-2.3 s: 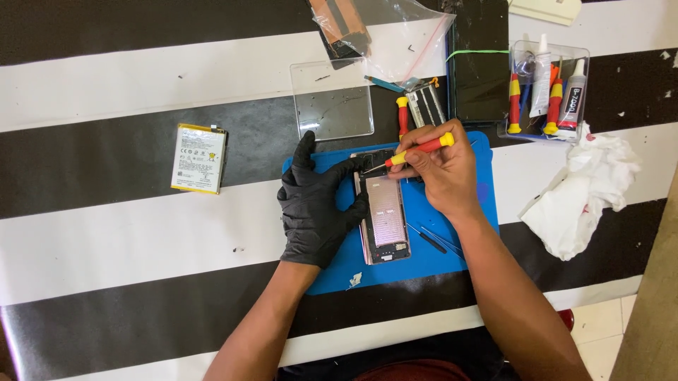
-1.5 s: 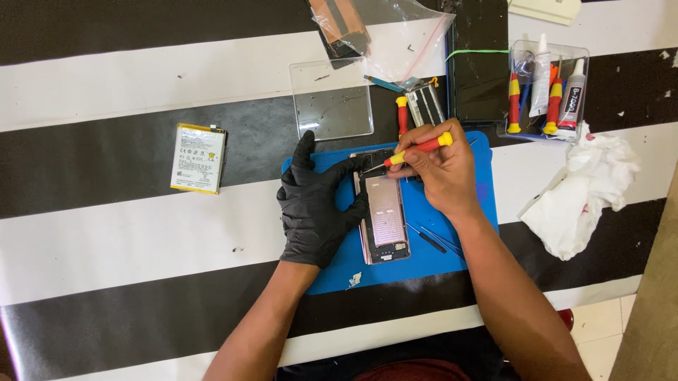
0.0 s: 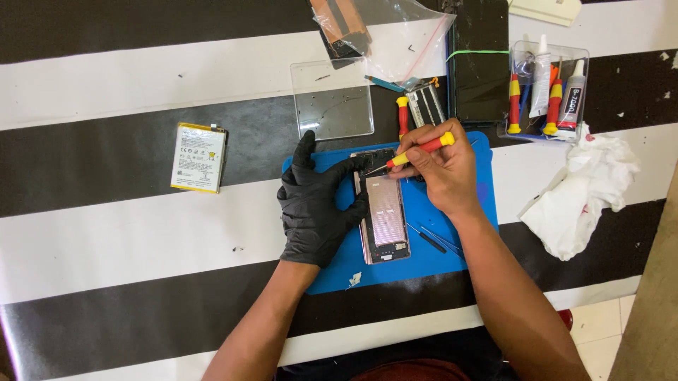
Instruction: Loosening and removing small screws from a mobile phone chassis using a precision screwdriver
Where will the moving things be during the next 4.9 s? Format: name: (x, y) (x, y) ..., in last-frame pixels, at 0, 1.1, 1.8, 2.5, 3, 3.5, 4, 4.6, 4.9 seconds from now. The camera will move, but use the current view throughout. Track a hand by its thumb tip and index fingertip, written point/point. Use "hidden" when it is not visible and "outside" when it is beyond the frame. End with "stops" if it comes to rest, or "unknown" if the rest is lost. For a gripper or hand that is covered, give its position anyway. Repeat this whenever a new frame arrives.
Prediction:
right hand: (410, 149)/(423, 141) (411, 149)/(421, 140) (411, 148)/(421, 140) (409, 147)/(420, 140) (412, 146)/(422, 140) (410, 147)/(421, 140) (411, 143)/(420, 137) (409, 133)/(416, 133) (404, 138)/(413, 134)

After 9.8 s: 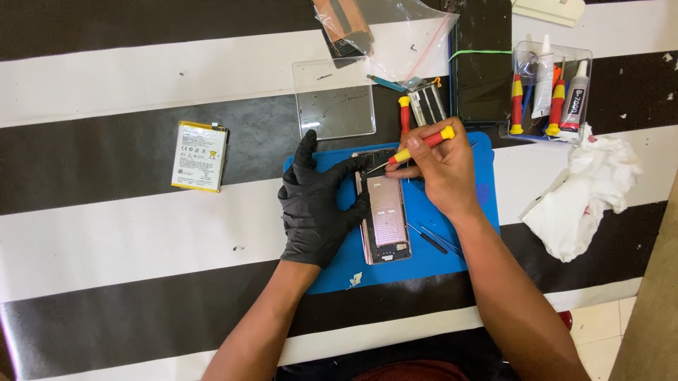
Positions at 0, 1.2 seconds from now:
left hand: (381, 202)/(351, 148) (371, 198)/(355, 161)

